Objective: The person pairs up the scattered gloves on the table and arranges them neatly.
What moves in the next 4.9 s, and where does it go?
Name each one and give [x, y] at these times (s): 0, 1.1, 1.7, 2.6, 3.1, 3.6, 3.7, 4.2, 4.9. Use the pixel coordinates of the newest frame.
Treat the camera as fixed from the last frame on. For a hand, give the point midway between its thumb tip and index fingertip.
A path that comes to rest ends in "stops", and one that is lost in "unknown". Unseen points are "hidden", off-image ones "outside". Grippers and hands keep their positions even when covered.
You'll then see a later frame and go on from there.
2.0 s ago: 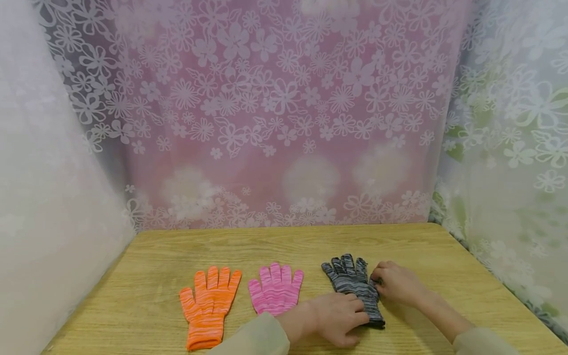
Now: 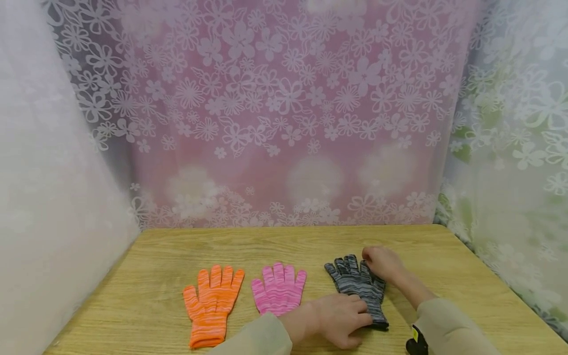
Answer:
left hand: [369, 332] [369, 332] [370, 333] [369, 332] [369, 331] [369, 332] [369, 332] [370, 332] [358, 304]
right hand: [370, 260] [368, 274] [367, 268] [358, 256] [352, 255] [356, 263] [356, 264] [355, 265] [370, 284]

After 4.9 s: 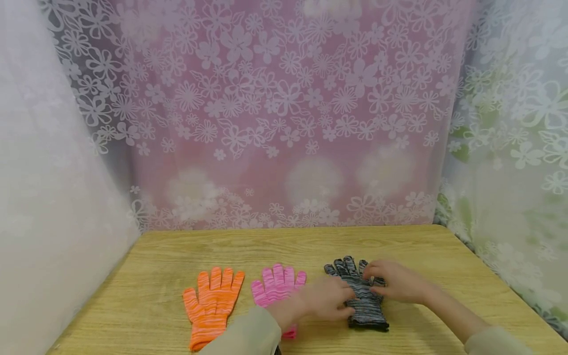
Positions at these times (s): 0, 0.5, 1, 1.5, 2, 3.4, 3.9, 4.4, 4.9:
left hand: [358, 305] [341, 266] [344, 267] [344, 269] [342, 266] [334, 271] [338, 267] [338, 267] [331, 267]
right hand: [370, 285] [376, 321] stops

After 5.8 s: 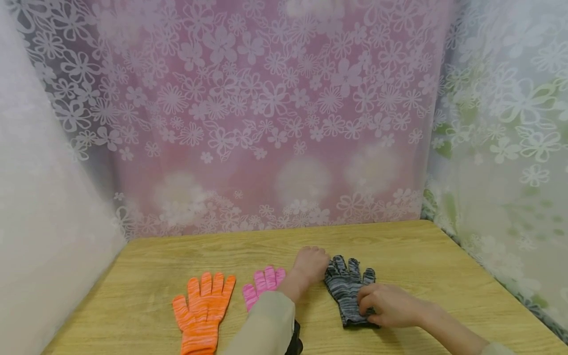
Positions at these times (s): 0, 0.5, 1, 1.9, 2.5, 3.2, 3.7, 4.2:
left hand: [330, 265] [345, 286] [345, 295] [365, 331] stops
right hand: [369, 319] [368, 318] [368, 318] [371, 269] [356, 258] [357, 257] [357, 257] [356, 272]

